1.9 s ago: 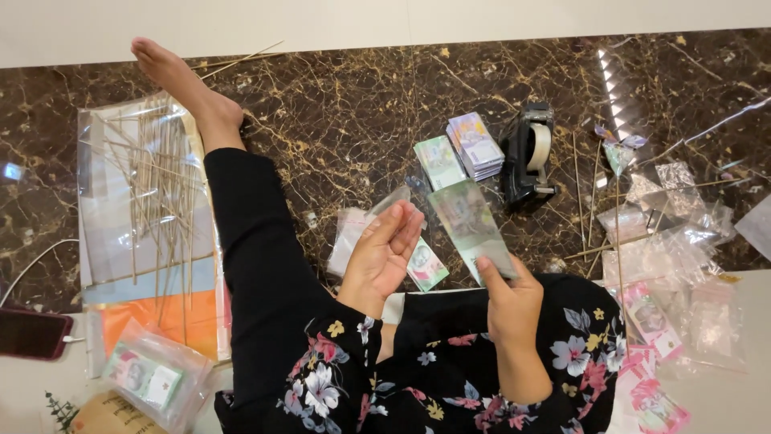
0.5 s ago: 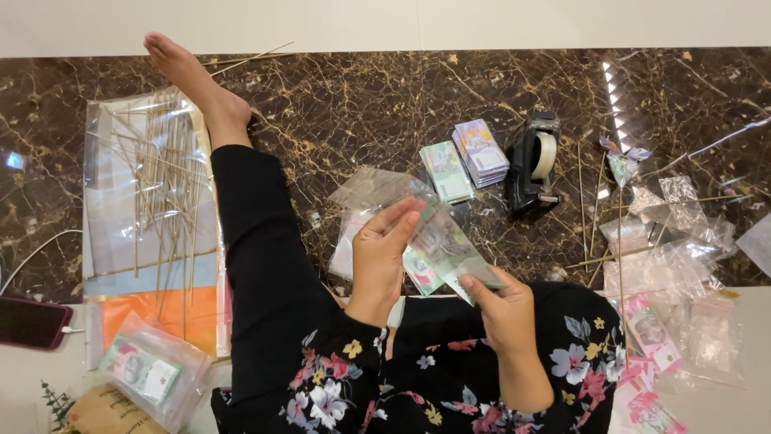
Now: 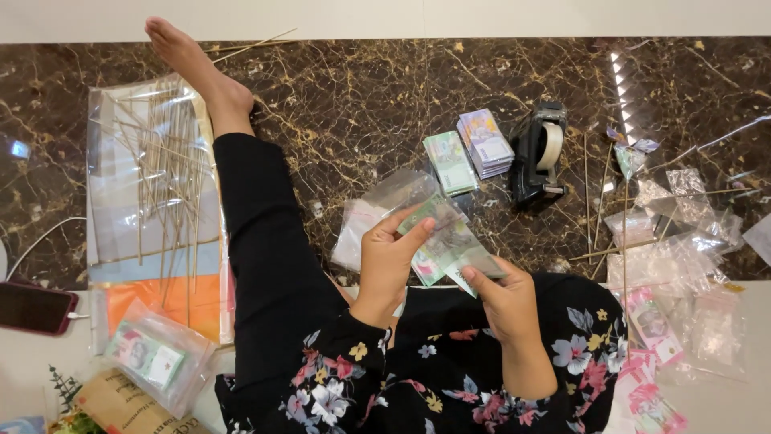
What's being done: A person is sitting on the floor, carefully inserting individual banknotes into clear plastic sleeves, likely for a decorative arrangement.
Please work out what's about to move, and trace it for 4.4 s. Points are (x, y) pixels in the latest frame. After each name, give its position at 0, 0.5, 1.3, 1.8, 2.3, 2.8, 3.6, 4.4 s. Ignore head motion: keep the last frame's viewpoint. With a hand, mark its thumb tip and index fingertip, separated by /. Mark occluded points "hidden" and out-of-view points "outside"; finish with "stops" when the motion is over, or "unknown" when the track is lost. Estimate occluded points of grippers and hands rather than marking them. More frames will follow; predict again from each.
green 20000 banknote: (448, 246) (447, 243) (445, 250) (436, 236) (433, 235) (433, 236) (453, 261) (449, 265)
clear plastic sleeve: (410, 203) (423, 213) (414, 213) (418, 215) (403, 198) (405, 195) (428, 201) (430, 223)
left hand: (433, 225)/(424, 207) (434, 230)/(427, 218) (416, 217)/(416, 206) (420, 222)/(416, 215) (428, 226)/(422, 221) (438, 242)/(434, 236) (451, 250)/(447, 231) (439, 244)/(437, 236)
right hand: (462, 270)/(468, 258) (463, 270)/(467, 256) (459, 274)/(463, 260) (465, 268)/(471, 250) (464, 269)/(469, 258) (473, 256)/(475, 242) (459, 265)/(467, 254) (452, 270)/(458, 269)

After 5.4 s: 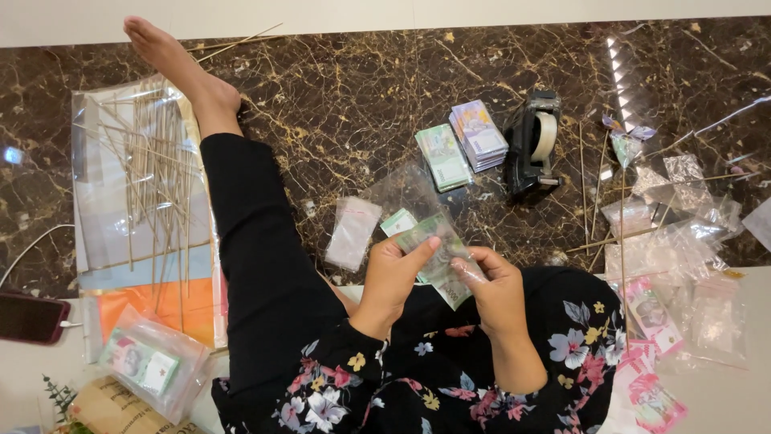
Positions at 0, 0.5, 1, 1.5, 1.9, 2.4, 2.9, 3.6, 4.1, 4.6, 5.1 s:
green 20000 banknote: (441, 258) (433, 242) (436, 246) (445, 242) (435, 237) (438, 237) (441, 241) (432, 234) stops
clear plastic sleeve: (422, 219) (418, 217) (422, 220) (429, 220) (427, 221) (431, 223) (436, 232) (432, 226) (435, 224) (439, 228) (439, 233)
left hand: (438, 243)/(437, 239) (433, 233)/(433, 230) (432, 238)/(434, 233) (414, 226)/(418, 210) (424, 238)/(423, 228) (435, 241)/(433, 234) (443, 242)/(440, 236) (440, 239)/(439, 233) (440, 245)/(437, 229) (425, 233)/(426, 227) (427, 230)/(429, 223)
right hand: (447, 260)/(454, 253) (452, 260)/(466, 239) (445, 259)/(457, 247) (444, 254)/(457, 250) (453, 255)/(462, 250) (452, 257)/(461, 246) (459, 252)/(472, 251) (457, 254)/(467, 246) (457, 255)/(469, 248) (463, 255)/(474, 253) (460, 257)/(472, 246)

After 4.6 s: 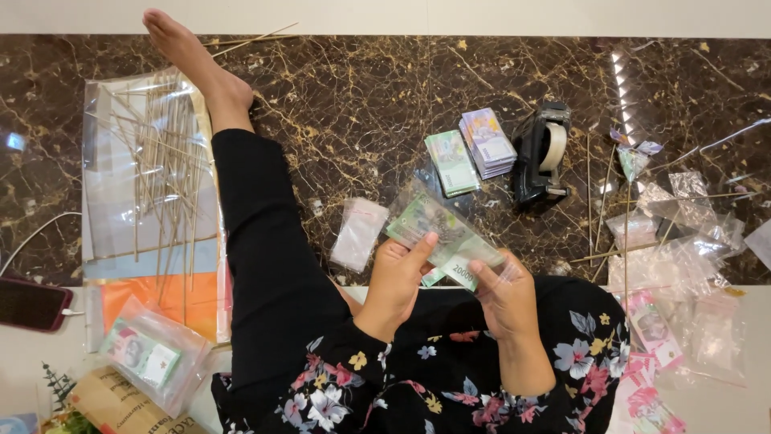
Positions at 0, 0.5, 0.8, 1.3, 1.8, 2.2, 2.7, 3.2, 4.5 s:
green 20000 banknote: (441, 240) (441, 242) (440, 242) (441, 243) (442, 244) (442, 246) (455, 231) (442, 225) (436, 234)
clear plastic sleeve: (447, 234) (448, 239) (448, 242) (449, 244) (449, 246) (450, 247) (463, 239) (451, 229) (441, 235)
left hand: (433, 239)/(434, 233) (436, 235)/(437, 228) (438, 240)/(438, 232) (441, 242)/(443, 237) (443, 245)/(444, 236) (446, 244)/(445, 235) (446, 255)/(455, 240) (446, 258)/(445, 219) (445, 271)/(430, 223)
right hand: (470, 261)/(481, 260) (467, 263)/(479, 253) (455, 267)/(471, 260) (457, 268)/(473, 261) (456, 270)/(468, 261) (452, 272)/(469, 265) (458, 260)/(476, 250) (467, 259)/(481, 249) (500, 247)/(495, 225)

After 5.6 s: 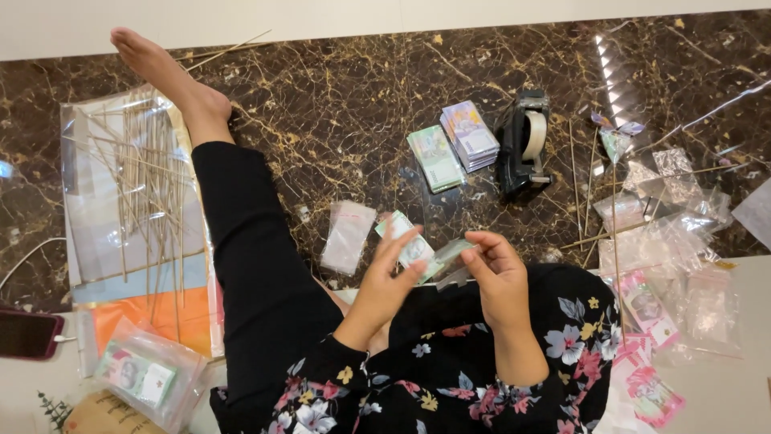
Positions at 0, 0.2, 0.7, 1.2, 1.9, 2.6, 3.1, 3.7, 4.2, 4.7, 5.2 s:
green 20000 banknote: (443, 259) (442, 259) (450, 284) (450, 278) (431, 253) (422, 262) (400, 258) (410, 239) (407, 245) (412, 247) (422, 204)
clear plastic sleeve: (447, 257) (445, 256) (450, 280) (450, 276) (432, 251) (422, 262) (400, 256) (410, 239) (407, 244) (412, 247) (422, 204)
left hand: (429, 265)/(422, 228) (450, 272)/(450, 240) (436, 264)/(455, 247) (431, 263)/(444, 233) (422, 256)/(432, 223) (406, 252)/(417, 225) (383, 229)/(389, 211) (390, 217)/(392, 198) (391, 228)/(398, 204) (401, 231)/(404, 220) (397, 218)/(400, 209)
right hand: (462, 252)/(467, 233) (454, 253)/(461, 232) (458, 248)/(466, 233) (455, 243)/(462, 229) (429, 260)/(450, 233) (420, 283)/(426, 235) (420, 216)/(421, 215) (400, 233)/(402, 206) (416, 228)/(418, 196) (425, 218)/(426, 219) (442, 198)/(448, 188)

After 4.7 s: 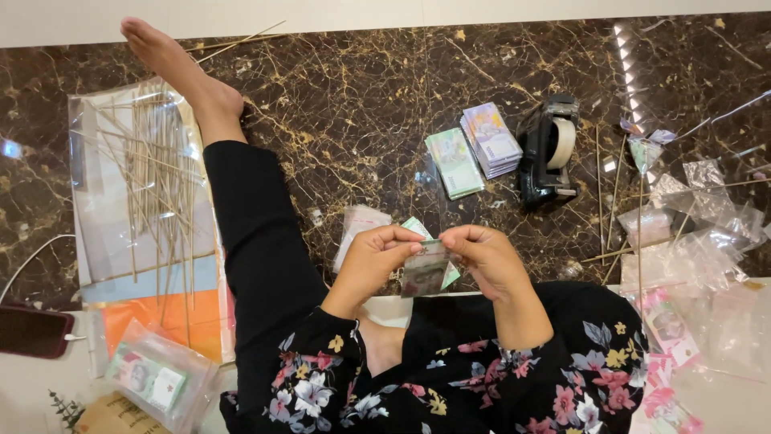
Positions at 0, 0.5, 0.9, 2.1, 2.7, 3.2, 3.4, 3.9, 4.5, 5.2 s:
green 20000 banknote: (425, 266) (438, 222) (428, 207) (456, 167) stops
clear plastic sleeve: (425, 266) (438, 222) (428, 207) (456, 167) stops
clear plastic sleeve: (360, 231) (360, 231) (360, 231) (360, 231) (360, 231) (360, 231) (360, 231) (349, 248) (386, 270) (382, 263)
left hand: (415, 251)/(419, 239) (411, 239)/(415, 229) (422, 256)/(431, 249) (330, 238)/(324, 227) (352, 244)/(352, 230) (380, 259)/(336, 232) (380, 265)/(339, 234) (357, 257)/(338, 232) (386, 274)/(377, 241) (362, 258)/(350, 240)
right hand: (441, 239)/(442, 239) (460, 218)/(466, 207) (454, 227)/(461, 208) (470, 199)/(480, 197) (464, 187)/(493, 182) (440, 203)/(476, 172) (427, 224)/(447, 196) (415, 277)/(433, 244) (419, 254)/(432, 232) (434, 264)/(456, 242)

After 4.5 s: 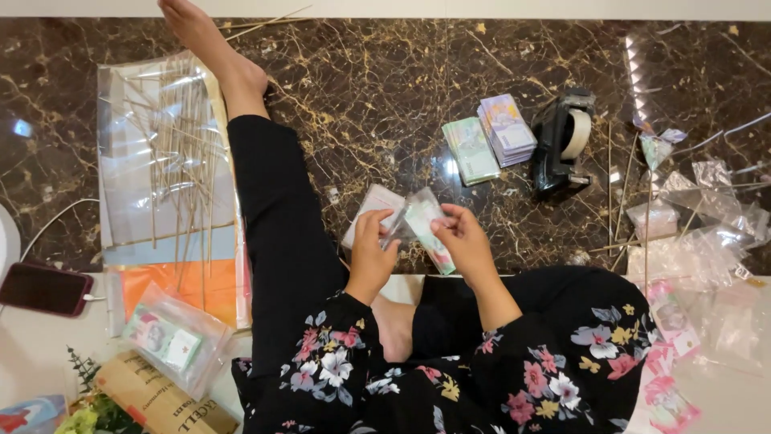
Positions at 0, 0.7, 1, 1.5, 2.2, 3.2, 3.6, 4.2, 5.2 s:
green 20000 banknote: (434, 239) (434, 239) (434, 239) (455, 217) (408, 207) (444, 224) (452, 234) (449, 235) (449, 210)
clear plastic sleeve: (412, 215) (402, 224) (393, 226) (395, 228) (404, 211) (442, 226) (454, 236) (460, 237) (459, 213)
left hand: (398, 246)/(391, 213) (373, 233)/(362, 217) (365, 231)/(349, 212) (382, 233)/(377, 213) (408, 224)/(399, 230) (392, 227)/(400, 234) (424, 239)/(415, 241) (419, 243)/(409, 249) (421, 232)/(417, 229)
right hand: (431, 227)/(444, 208) (443, 242)/(465, 222) (447, 247)/(461, 230) (466, 227)/(464, 218) (462, 208)/(445, 211) (466, 238)/(464, 225) (472, 245)/(471, 230) (506, 205)/(509, 217) (500, 205)/(498, 220)

